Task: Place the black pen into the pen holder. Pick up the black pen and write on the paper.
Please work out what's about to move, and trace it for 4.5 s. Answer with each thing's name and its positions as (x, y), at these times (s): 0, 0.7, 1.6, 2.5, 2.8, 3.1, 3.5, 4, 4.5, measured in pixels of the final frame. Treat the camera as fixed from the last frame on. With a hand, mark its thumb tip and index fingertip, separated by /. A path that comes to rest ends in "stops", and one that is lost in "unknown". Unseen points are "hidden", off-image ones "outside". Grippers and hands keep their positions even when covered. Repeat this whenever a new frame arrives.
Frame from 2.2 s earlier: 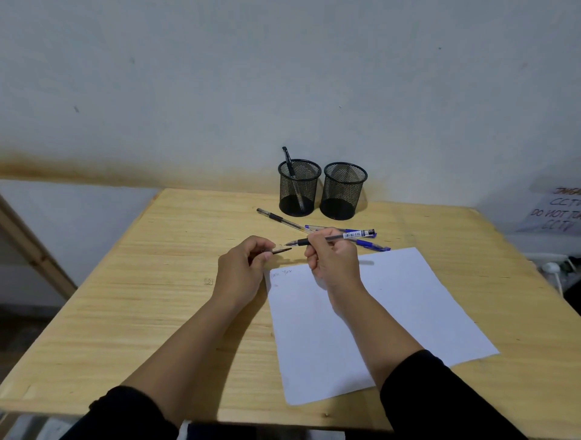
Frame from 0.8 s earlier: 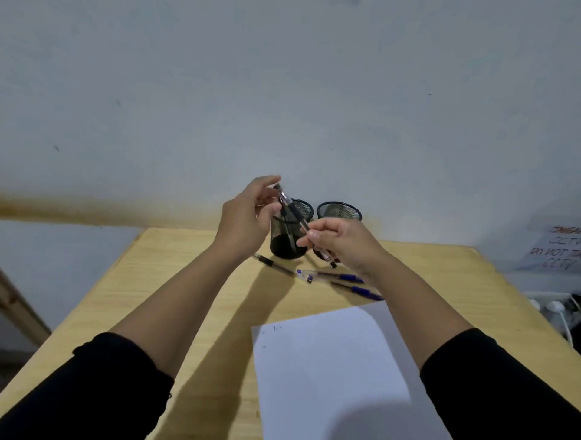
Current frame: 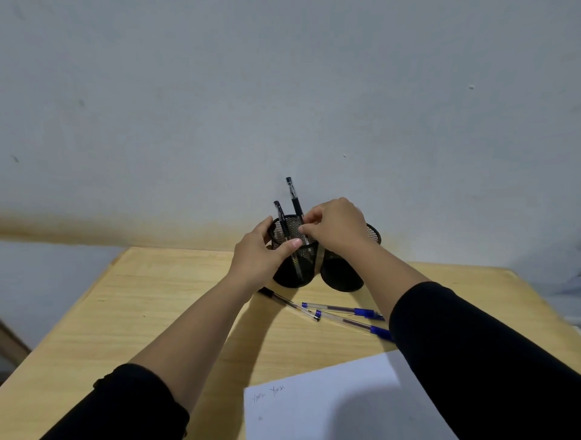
black pen: (300, 218) (289, 241) stops
black pen: (288, 303) (281, 301) (328, 314) (370, 373) (348, 360) (339, 364) (344, 362) stops
clear and black pen cap: (291, 187) (273, 214) stops
clear and black pen cap: (250, 289) (252, 285) (272, 308) (257, 352) stops
left hand: (300, 237)/(285, 216) (252, 287)/(260, 271) (270, 304)/(283, 300) (255, 348)/(259, 335) (270, 413)/(265, 385) (270, 411)/(263, 381) stops
right hand: (297, 223)/(300, 218) (286, 299)/(290, 285) (299, 298)/(297, 311) (326, 360)/(318, 357) (310, 366)/(303, 376) (302, 368)/(300, 373) (307, 368)/(304, 373) (307, 366)/(306, 373) (308, 365)/(310, 372)

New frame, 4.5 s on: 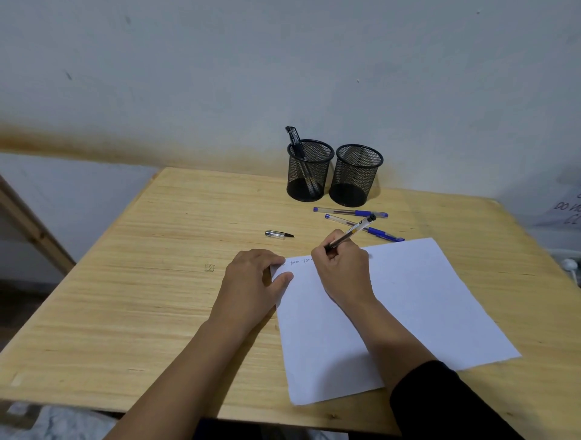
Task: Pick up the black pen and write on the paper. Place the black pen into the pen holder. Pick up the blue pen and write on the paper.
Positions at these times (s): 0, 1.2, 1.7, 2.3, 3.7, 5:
black pen: (346, 236) (357, 208) (350, 213) (322, 227) (308, 158) (308, 158)
clear and black pen cap: (279, 234) (298, 214) (304, 219) (297, 192) (299, 132) (299, 132)
left hand: (289, 268)/(284, 252) (287, 214)/(297, 212) (298, 214)/(308, 214) (282, 187)/(299, 182) (315, 154)/(298, 153) (352, 220)/(353, 213)
right hand: (318, 244)/(319, 248) (331, 207)/(334, 210) (326, 208)/(332, 215) (319, 221)/(317, 218) (318, 130)/(322, 125) (377, 225)/(375, 218)

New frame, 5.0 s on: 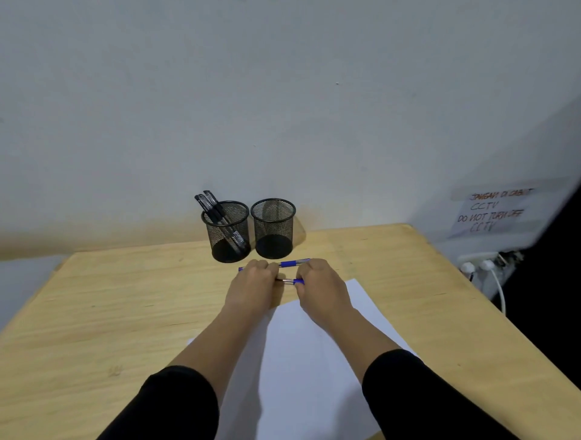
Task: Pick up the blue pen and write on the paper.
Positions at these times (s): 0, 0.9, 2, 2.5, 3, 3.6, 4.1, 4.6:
blue pen: (287, 281) (250, 291) (276, 300) (272, 297) (260, 303) stops
blue pen cap: hidden (232, 245) (202, 305) (200, 319) stops
left hand: (274, 275)/(276, 266) (238, 245)/(243, 238) (202, 303)/(204, 302) (222, 345)/(220, 328) (222, 348)/(216, 329) stops
right hand: (299, 275)/(298, 267) (247, 266)/(238, 271) (266, 282)/(259, 287) (258, 302)/(253, 307) (250, 310)/(250, 314) (250, 309)/(251, 312) (252, 307)/(253, 310) (255, 305)/(256, 310)

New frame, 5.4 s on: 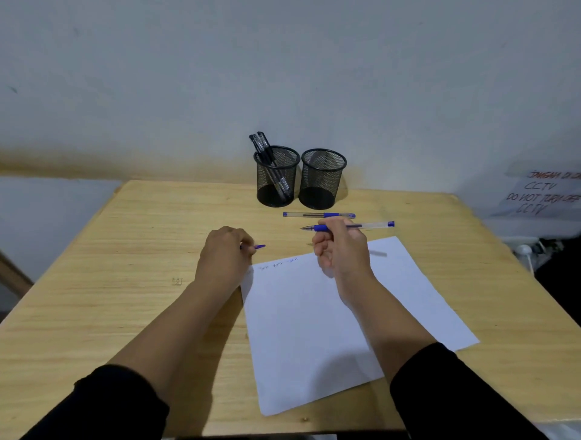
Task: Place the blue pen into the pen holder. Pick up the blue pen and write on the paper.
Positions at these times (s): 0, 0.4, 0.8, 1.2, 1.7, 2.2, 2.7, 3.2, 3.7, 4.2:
blue pen: (349, 227) (333, 215) (329, 216) (296, 222) (335, 179) (371, 120) (338, 158) (327, 169) stops
blue pen: (319, 215) (319, 215) (319, 215) (319, 215) (319, 215) (319, 215) (319, 215) (319, 215) (314, 221) (328, 202)
blue pen cap: (254, 247) (277, 228) (284, 227) (252, 217) (318, 143) (398, 97) (350, 134) (338, 145) stops
blue pen cap: (348, 215) (348, 215) (348, 215) (348, 215) (348, 215) (348, 215) (348, 215) (348, 215) (343, 221) (349, 180)
left hand: (245, 241)/(251, 242) (274, 229)/(279, 225) (284, 224)/(291, 222) (257, 217)/(265, 214) (309, 157)/(301, 135) (339, 171)/(302, 160) (335, 175)/(302, 163) (311, 201)/(303, 187) (303, 217)/(309, 216) (311, 214)/(318, 209)
right hand: (325, 222)/(318, 227) (311, 216)/(314, 218) (308, 216)/(311, 220) (316, 220)/(310, 219) (329, 178)/(330, 178) (365, 118)/(368, 122) (333, 155)/(339, 156) (347, 191)/(348, 186) (341, 221)/(341, 215) (334, 195)/(334, 198)

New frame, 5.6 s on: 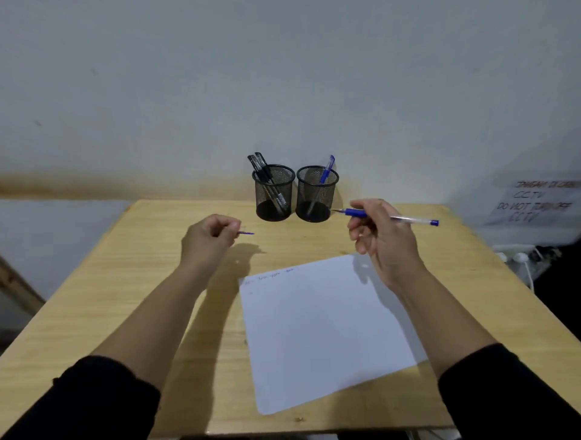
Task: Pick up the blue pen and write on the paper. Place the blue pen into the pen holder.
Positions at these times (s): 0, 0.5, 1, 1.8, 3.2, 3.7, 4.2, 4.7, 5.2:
blue pen: (387, 217) (359, 251) (337, 239) (333, 243) (336, 241) (345, 240) (336, 223) (328, 229) (302, 226)
blue pen cap: (242, 233) (267, 259) (261, 262) (261, 262) (261, 262) (262, 258) (285, 230) (285, 237) (267, 208)
left hand: (234, 224)/(239, 225) (262, 252)/(266, 252) (290, 289)/(285, 273) (289, 287)/(283, 269) (289, 286)/(283, 268) (259, 257)/(259, 254) (275, 231)/(281, 228) (278, 232)/(289, 233) (262, 206)/(274, 201)
right hand: (367, 203)/(355, 205) (331, 245)/(323, 245) (312, 248)/(307, 259) (307, 255)/(308, 262) (312, 252)/(312, 258) (322, 238)/(315, 240) (315, 222)/(316, 225) (306, 228)/(313, 233) (324, 208)/(298, 229)

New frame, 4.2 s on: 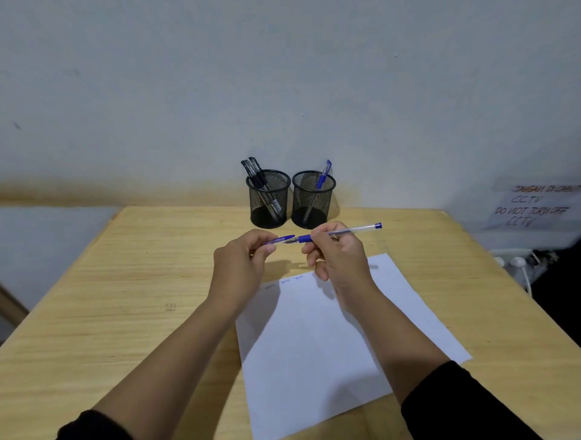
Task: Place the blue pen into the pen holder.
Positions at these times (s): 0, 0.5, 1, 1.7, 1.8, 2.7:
blue pen: (334, 233) (326, 240) (299, 237) (367, 141) (356, 143) (324, 187)
blue pen cap: (281, 239) (281, 247) (262, 217) (393, 118) (378, 121) (333, 167)
left hand: (270, 241)/(277, 238) (274, 243)/(285, 243) (256, 216)/(269, 210) (321, 187)/(298, 175) stops
right hand: (313, 232)/(313, 235) (303, 238)/(310, 244) (322, 219)/(294, 241) (360, 139)/(363, 142) (349, 142)/(354, 145) (329, 174)/(333, 175)

